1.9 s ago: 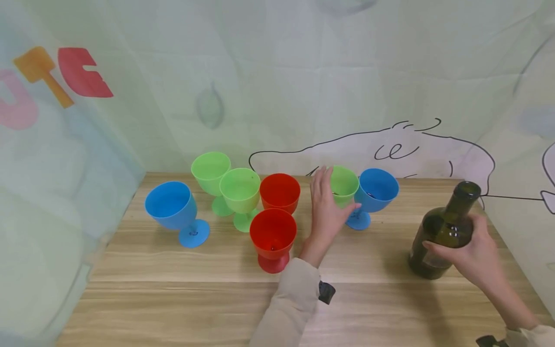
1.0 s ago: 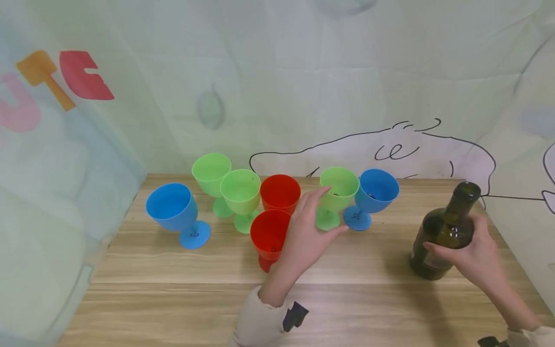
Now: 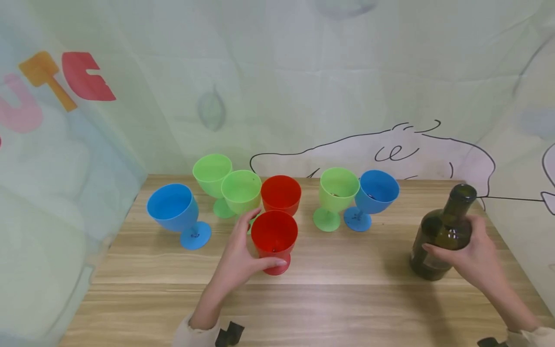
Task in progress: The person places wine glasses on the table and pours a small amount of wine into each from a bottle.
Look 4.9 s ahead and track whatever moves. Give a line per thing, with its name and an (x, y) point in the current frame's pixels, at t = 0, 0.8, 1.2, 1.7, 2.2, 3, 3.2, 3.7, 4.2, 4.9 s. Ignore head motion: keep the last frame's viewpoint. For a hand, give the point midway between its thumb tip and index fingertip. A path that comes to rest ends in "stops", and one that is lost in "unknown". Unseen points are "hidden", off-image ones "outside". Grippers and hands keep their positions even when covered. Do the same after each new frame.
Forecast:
dark green wine bottle: (441, 236) (436, 236) (436, 236) (436, 237) (432, 236) (409, 240) (414, 243) (419, 244) (423, 240) (427, 234)
red plastic goblet: (275, 242) (274, 242) (274, 242) (275, 244) (285, 247) (315, 250) (316, 250) (318, 250) (320, 249) (322, 245)
left hand: (262, 230) (261, 230) (261, 230) (263, 231) (277, 233) (308, 239) (310, 239) stops
right hand: (431, 230) (423, 229) (423, 229) (423, 230) (417, 233) (397, 244) (391, 245) (387, 246) (391, 243) (392, 237)

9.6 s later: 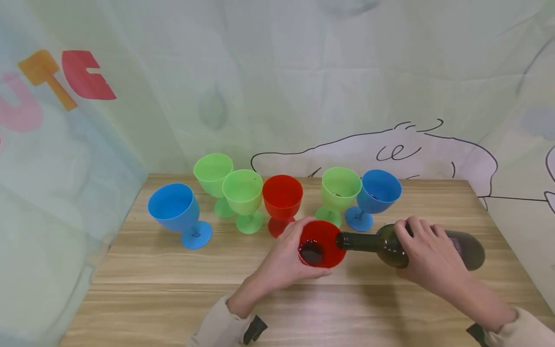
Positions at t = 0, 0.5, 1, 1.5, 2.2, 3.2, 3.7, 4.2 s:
dark green wine bottle: (415, 246) (410, 242) (429, 233) (439, 231) (447, 231) stops
red plastic goblet: (320, 249) (313, 247) (309, 246) (321, 245) (347, 238) (345, 232) stops
left hand: (313, 243) (307, 239) (302, 237) (314, 235) (340, 225) (323, 214) (279, 192) (272, 189)
right hand: (385, 249) (391, 244) (414, 229) (427, 225) (438, 225) stops

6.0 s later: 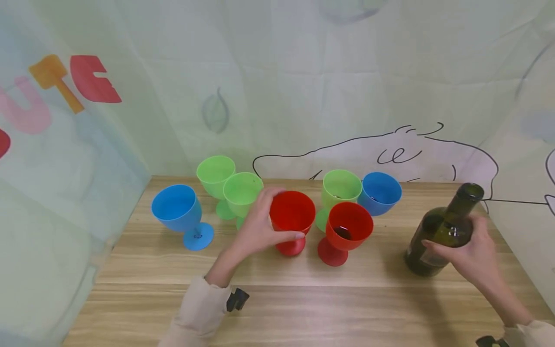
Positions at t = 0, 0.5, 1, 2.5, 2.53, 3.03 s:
dark green wine bottle: (442, 233) (439, 235) (431, 237) (423, 233) (422, 233) (427, 231)
red plastic goblet: (292, 222) (295, 231) (298, 234) (307, 238) stops
left hand: (284, 211) (287, 220) (291, 223) (300, 229) (300, 229) (304, 231)
right hand: (431, 226) (427, 229) (416, 235) (385, 233) stops

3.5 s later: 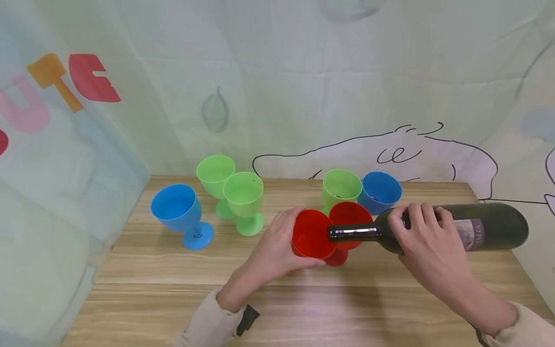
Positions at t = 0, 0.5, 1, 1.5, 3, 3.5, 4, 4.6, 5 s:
dark green wine bottle: hidden (431, 229) (431, 228) hidden (417, 242) (412, 238) (419, 233) (428, 231) (429, 231)
red plastic goblet: hidden (311, 240) (311, 241) (310, 240) (309, 241) (303, 238) (294, 236) (293, 221) (298, 210)

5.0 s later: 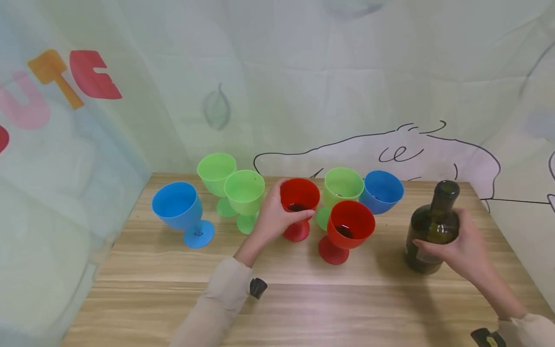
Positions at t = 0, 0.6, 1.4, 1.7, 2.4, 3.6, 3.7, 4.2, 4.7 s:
red plastic goblet: (299, 208) (304, 197) stops
left hand: (290, 194) (293, 180) (294, 180) (294, 180) (277, 179) (241, 187) (240, 187) unknown

